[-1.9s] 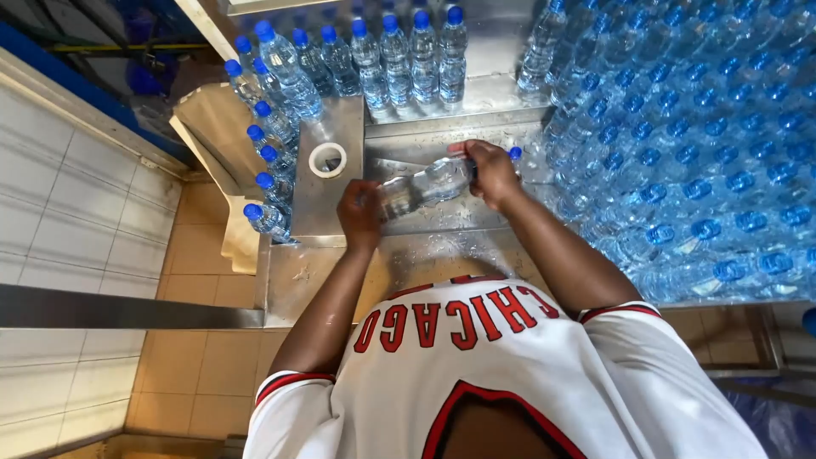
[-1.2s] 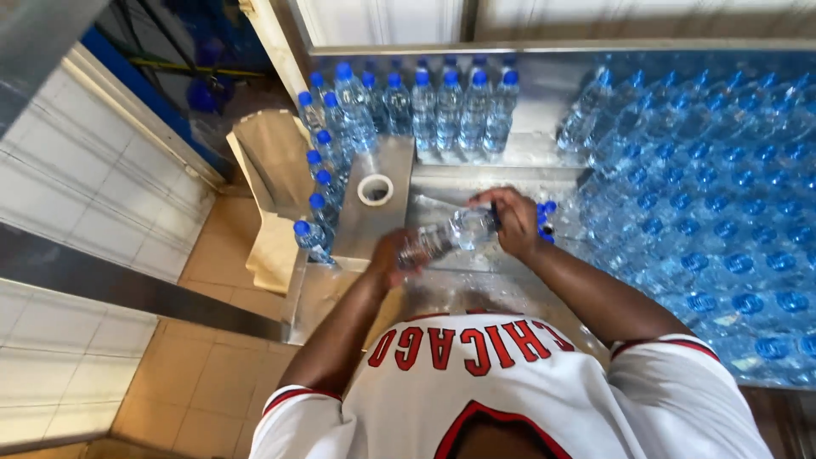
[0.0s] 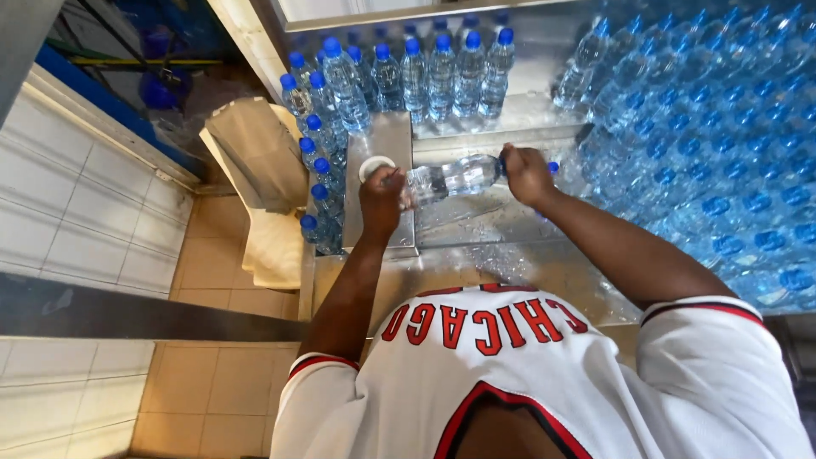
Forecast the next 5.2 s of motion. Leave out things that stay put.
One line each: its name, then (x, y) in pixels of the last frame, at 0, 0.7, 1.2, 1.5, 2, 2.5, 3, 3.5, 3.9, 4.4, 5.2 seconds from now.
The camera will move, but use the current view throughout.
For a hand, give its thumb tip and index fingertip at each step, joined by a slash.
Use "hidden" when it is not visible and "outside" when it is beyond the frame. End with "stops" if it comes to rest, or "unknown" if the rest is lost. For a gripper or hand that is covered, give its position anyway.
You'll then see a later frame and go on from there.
clear water bottle: (449, 180) (356, 111) (327, 113) (340, 104) stops
clear water bottle: (580, 64) (580, 64) (580, 64) (580, 64) (565, 67) (510, 101) (458, 162) (464, 193) (451, 186) (419, 84) (373, 77)
blue bottle cap: (502, 166) (352, 73) (316, 80) (329, 61) stops
blue bottle cap: hidden hidden hidden hidden hidden (532, 91) (510, 136) (512, 179) (490, 181) (438, 47) (364, 34)
left hand: (400, 172)/(402, 179) (378, 135)/(335, 124) (353, 144)/(306, 133) (353, 160)/(299, 142) (381, 173)/(335, 152) (410, 165)/(406, 165) (395, 156)/(406, 168) (412, 184)/(411, 190) (420, 198)/(404, 184) (426, 185)/(385, 142) (428, 205)/(400, 148)
right hand: (511, 147)/(512, 175) (464, 141)/(477, 130) (505, 204)/(509, 193) (528, 142)/(528, 133) (575, 43)/(570, 35) (517, 95)/(519, 91) (509, 153)/(502, 130) (506, 166)/(507, 178) (489, 170)/(483, 188) (392, 117)/(416, 102) (489, 175)/(486, 173)

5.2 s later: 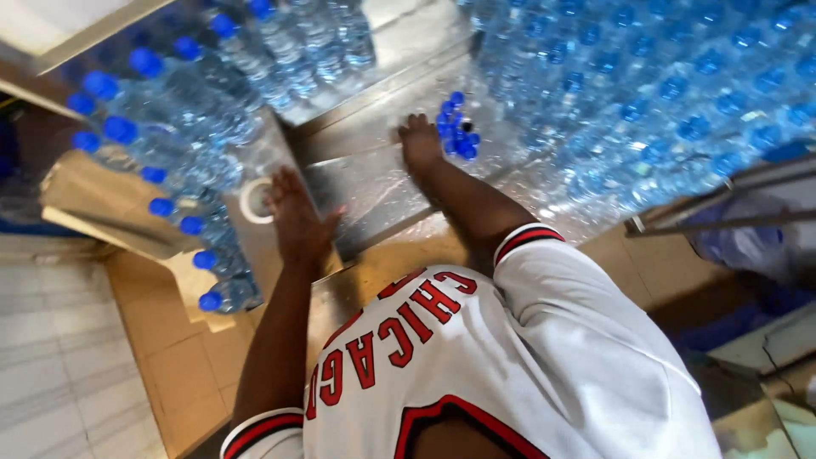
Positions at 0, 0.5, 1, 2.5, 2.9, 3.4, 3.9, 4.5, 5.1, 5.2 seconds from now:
clear water bottle: hidden hidden (640, 190) (414, 255) (282, 171) (219, 149) (232, 157) stops
clear water bottle: hidden hidden hidden hidden hidden hidden hidden hidden (568, 174) (532, 199)
blue bottle cap: hidden (506, 133) hidden (465, 198) (288, 124) (175, 111) (176, 118) stops
left hand: (353, 219)/(289, 170) (349, 208)/(295, 169) (364, 209)/(327, 173) (407, 280)/(386, 276) (328, 230)/(260, 218) (350, 236)/(309, 213) (351, 241)/(303, 218) (356, 234)/(327, 219) (420, 223)/(408, 211) (415, 219)/(413, 212)
right hand: (405, 140)/(402, 138) (477, 129)/(478, 125) (647, 150)/(656, 155) (426, 148)/(410, 160) (277, 180)/(289, 148) (250, 182)/(257, 112) (447, 165)/(440, 157) (609, 84)/(592, 86) (574, 144)/(570, 140) (549, 174)/(551, 164)

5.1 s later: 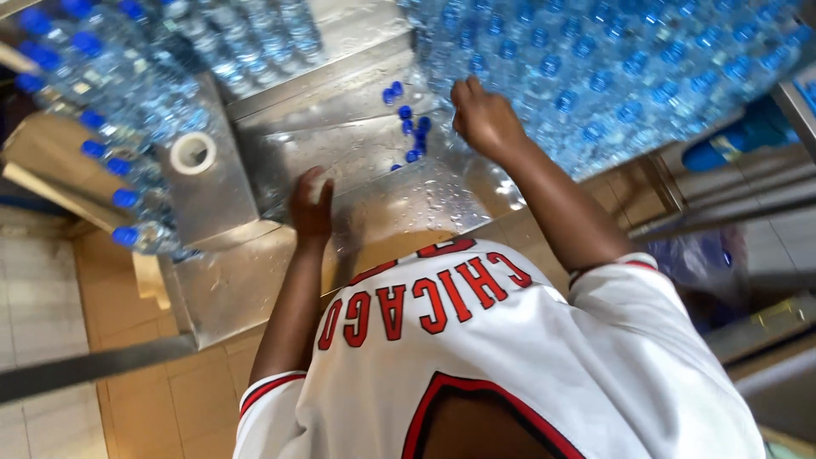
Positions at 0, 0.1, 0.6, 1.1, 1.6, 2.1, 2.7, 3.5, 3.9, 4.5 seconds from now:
clear water bottle: (459, 138) (416, 152) (310, 179) (283, 211) (244, 185) (130, 196) (107, 175) (126, 167) stops
clear water bottle: hidden hidden hidden hidden hidden hidden hidden (517, 165) (381, 167) (280, 195)
blue bottle cap: hidden (443, 131) (345, 138) (322, 179) (269, 143) (71, 185) (53, 153) (49, 143) (46, 135) (46, 135)
left hand: (329, 179)/(321, 169) (326, 177)/(331, 175) (239, 198)/(254, 198) (224, 213)/(237, 217) (252, 231)/(215, 206) (199, 196)/(127, 205) (183, 194)/(101, 201) (341, 167)/(328, 160) (324, 165)/(342, 181) (228, 214)/(240, 216)
right hand: (465, 112)/(460, 106) (433, 131)/(434, 120) (347, 142)/(345, 128) (337, 190)/(339, 165) (270, 116)/(299, 153) (360, 147)/(375, 147) (396, 143)/(396, 140) (522, 149)/(525, 144) (438, 118)/(413, 116) (322, 135)/(340, 139)

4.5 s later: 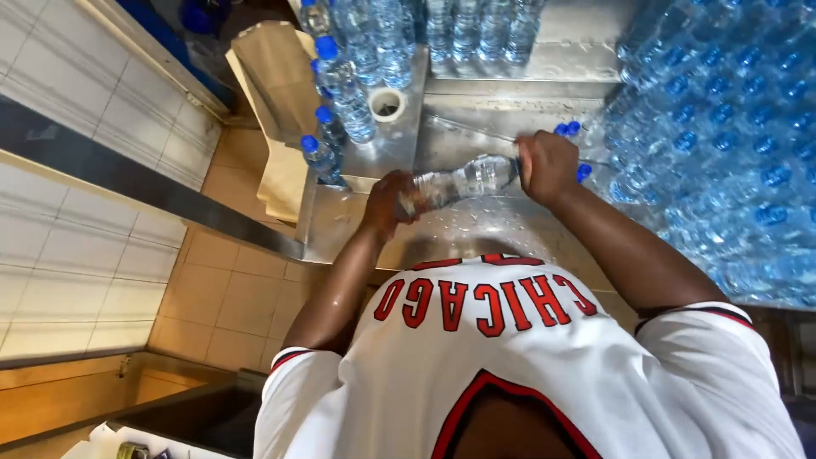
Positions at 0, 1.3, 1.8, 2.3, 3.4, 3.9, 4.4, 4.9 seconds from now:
clear water bottle: (462, 181) (390, 108) (381, 102) stops
clear water bottle: hidden hidden hidden hidden (542, 179) (465, 197) (416, 186) (362, 146)
blue bottle cap: hidden hidden hidden hidden (641, 176) (523, 179) (459, 170) (383, 102)
left hand: (406, 176)/(412, 182) (386, 139)/(325, 88) (371, 133)/(323, 108) (432, 172)/(428, 162) (460, 173)/(482, 180) (411, 184)/(416, 191) (368, 172)/(373, 180) (367, 183)/(336, 157)
right hand: (516, 147)/(526, 158) (391, 150)/(407, 119) (448, 154)/(456, 125) (537, 176)/(541, 169) (613, 167)/(607, 165) (510, 175)/(521, 177) (476, 166)/(475, 167) (383, 106)/(384, 116)

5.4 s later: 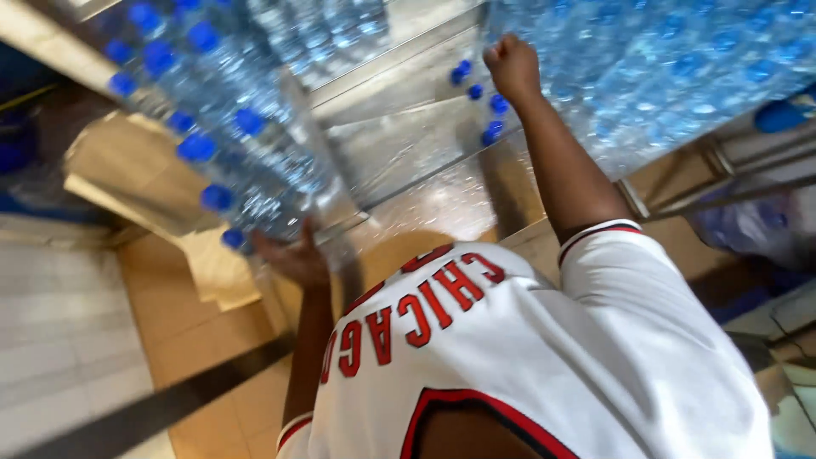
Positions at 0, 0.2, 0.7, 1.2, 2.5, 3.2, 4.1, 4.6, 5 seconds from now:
clear water bottle: hidden hidden hidden (537, 41) (398, 178) (369, 223) (303, 198) (291, 189) (291, 189)
blue bottle cap: hidden hidden (526, 65) hidden (447, 127) (421, 193) (275, 176) (255, 170) (255, 170)
left hand: (308, 220)/(255, 226) (313, 209)/(248, 239) (376, 191)/(352, 190) (393, 181)/(379, 173) (351, 205)/(341, 205) (309, 223)/(318, 227) (345, 211)/(303, 217) (355, 224)/(320, 241) (378, 203)/(358, 212)
right hand: (490, 51)/(497, 57) (495, 111)/(506, 104) (510, 64)/(504, 73) (545, 21)/(542, 1) (435, 124)/(415, 103) (420, 191)/(412, 166) (329, 199)/(340, 181) (487, 126)/(488, 118) (498, 66)/(511, 40)

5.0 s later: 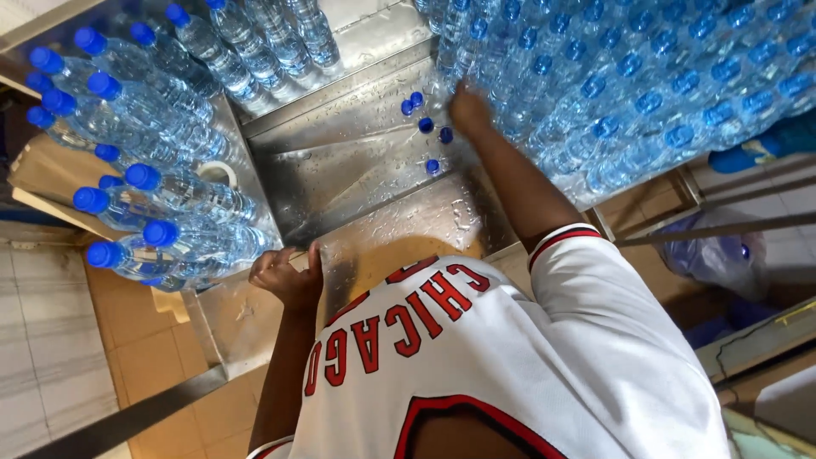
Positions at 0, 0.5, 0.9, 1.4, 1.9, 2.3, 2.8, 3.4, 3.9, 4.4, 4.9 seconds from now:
clear water bottle: hidden (458, 62) (410, 133) (365, 225) (339, 272) (296, 323) (221, 327) (185, 304) (158, 309) stops
blue bottle cap: hidden hidden hidden (398, 183) (375, 231) (329, 298) (192, 344) (127, 311) (101, 321) stops
left hand: (312, 243)/(292, 250) (313, 252)/(302, 253) (335, 229)/(332, 225) (310, 234)/(311, 233) (293, 271)/(302, 279) (299, 317)/(274, 312) (268, 304)/(240, 306) (219, 287)/(161, 312) (213, 314)/(171, 344) (277, 272)/(278, 270) (304, 230)/(323, 236)
right hand: (451, 99)/(465, 73) (469, 32)/(470, 15) (428, 96)/(426, 85) (394, 160)/(384, 161) (373, 219)/(381, 197) (339, 249)/(349, 265) (236, 327)/(224, 306) (429, 160)/(433, 146) (434, 21)/(454, 4) unknown

